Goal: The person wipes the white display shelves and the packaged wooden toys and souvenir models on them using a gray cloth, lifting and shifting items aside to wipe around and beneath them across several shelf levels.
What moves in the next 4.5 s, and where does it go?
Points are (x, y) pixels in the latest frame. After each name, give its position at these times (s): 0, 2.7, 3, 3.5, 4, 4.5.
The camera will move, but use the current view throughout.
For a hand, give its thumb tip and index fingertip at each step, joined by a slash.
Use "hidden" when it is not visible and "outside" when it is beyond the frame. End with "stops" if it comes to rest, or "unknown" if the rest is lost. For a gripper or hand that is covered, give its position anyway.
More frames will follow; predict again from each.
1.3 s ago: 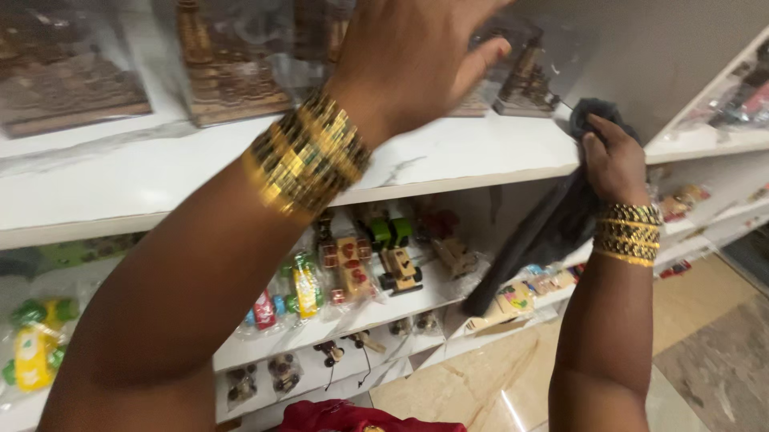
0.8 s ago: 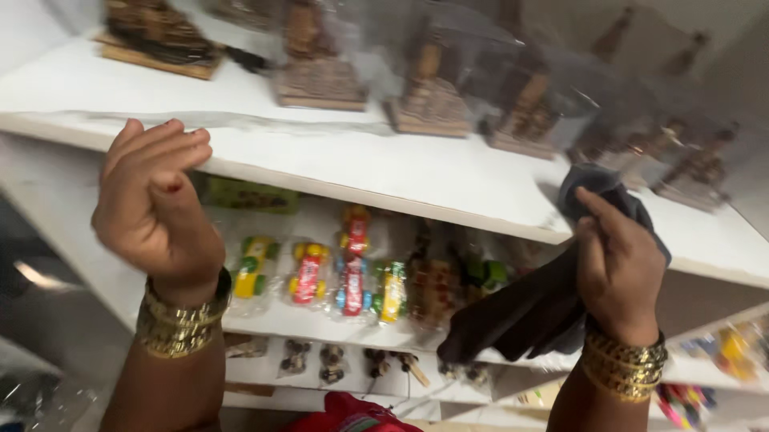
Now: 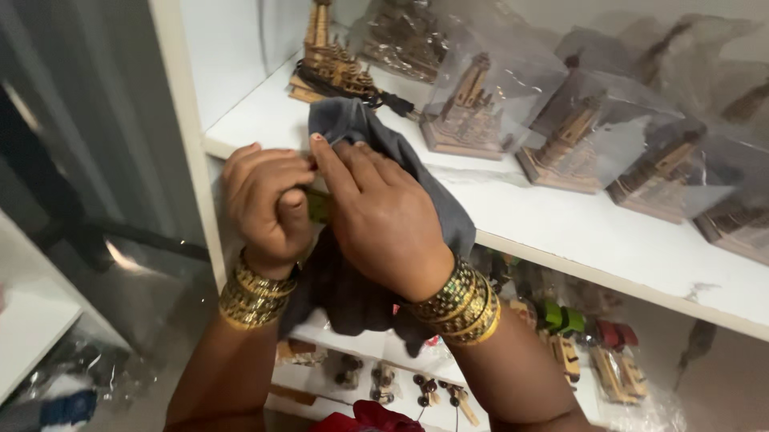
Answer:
gray cloth: (361, 204) (532, 371) outside outside outside outside
left hand: (296, 185)/(306, 175) (294, 218)/(289, 217) (290, 220)/(286, 218) (309, 256)/(306, 256) (491, 414)/(495, 421) (527, 403)/(519, 406)
right hand: (337, 195)/(322, 136) (619, 384)/(660, 351) outside outside (507, 424)/(511, 397) outside

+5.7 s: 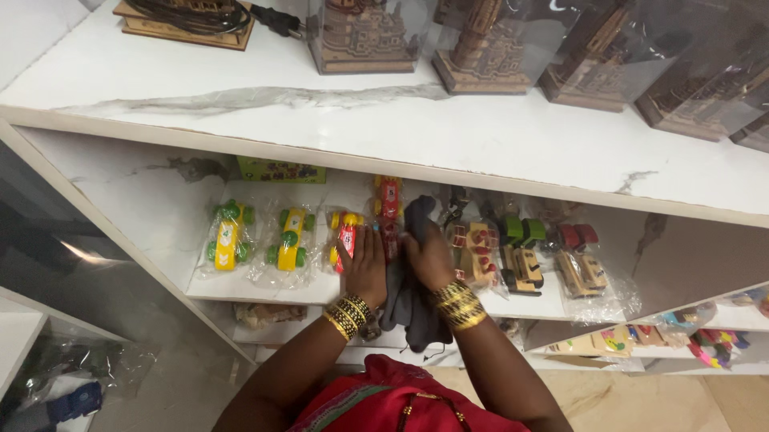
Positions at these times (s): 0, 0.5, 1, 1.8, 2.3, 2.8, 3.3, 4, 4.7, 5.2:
gray cloth: (415, 282) (401, 293) (400, 282) (426, 298) (451, 304) (433, 307) (473, 298) (502, 314) (507, 309) (541, 321)
left hand: (380, 262)/(373, 230) (383, 265)/(376, 231) (391, 275)/(379, 240) (411, 293)/(413, 257) (413, 291)/(411, 260) (407, 290)/(414, 258) (422, 286)/(414, 255) stops
right hand: (402, 237)/(414, 225) (400, 286)/(399, 271) (388, 272)/(382, 238) (435, 277)/(429, 247) (446, 260)/(440, 229) (427, 322)/(421, 280) (492, 273)/(485, 248) (522, 277)/(527, 257) (539, 273)/(550, 257) (567, 286)/(575, 264)

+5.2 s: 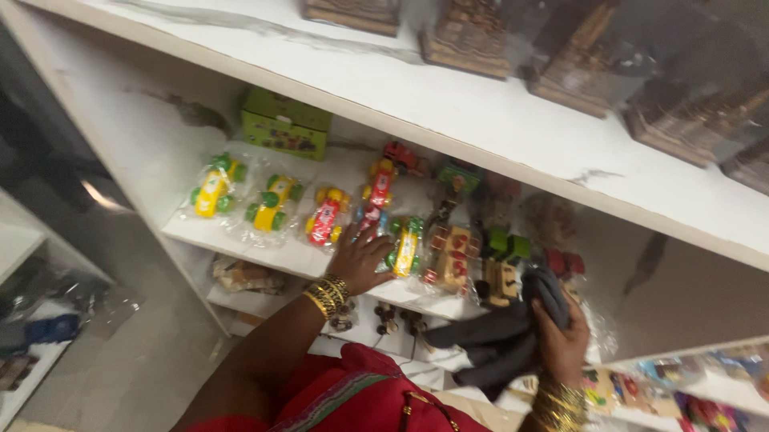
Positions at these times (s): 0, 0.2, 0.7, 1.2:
gray cloth: (505, 336) (504, 348) (349, 264) (334, 284)
left hand: (393, 277)/(390, 244) (395, 277)/(393, 246) (332, 249)/(312, 209) (319, 248)/(317, 217)
right hand: (537, 305)/(551, 285) (515, 332)/(521, 305) (347, 221)/(357, 202) (336, 249)/(330, 228)

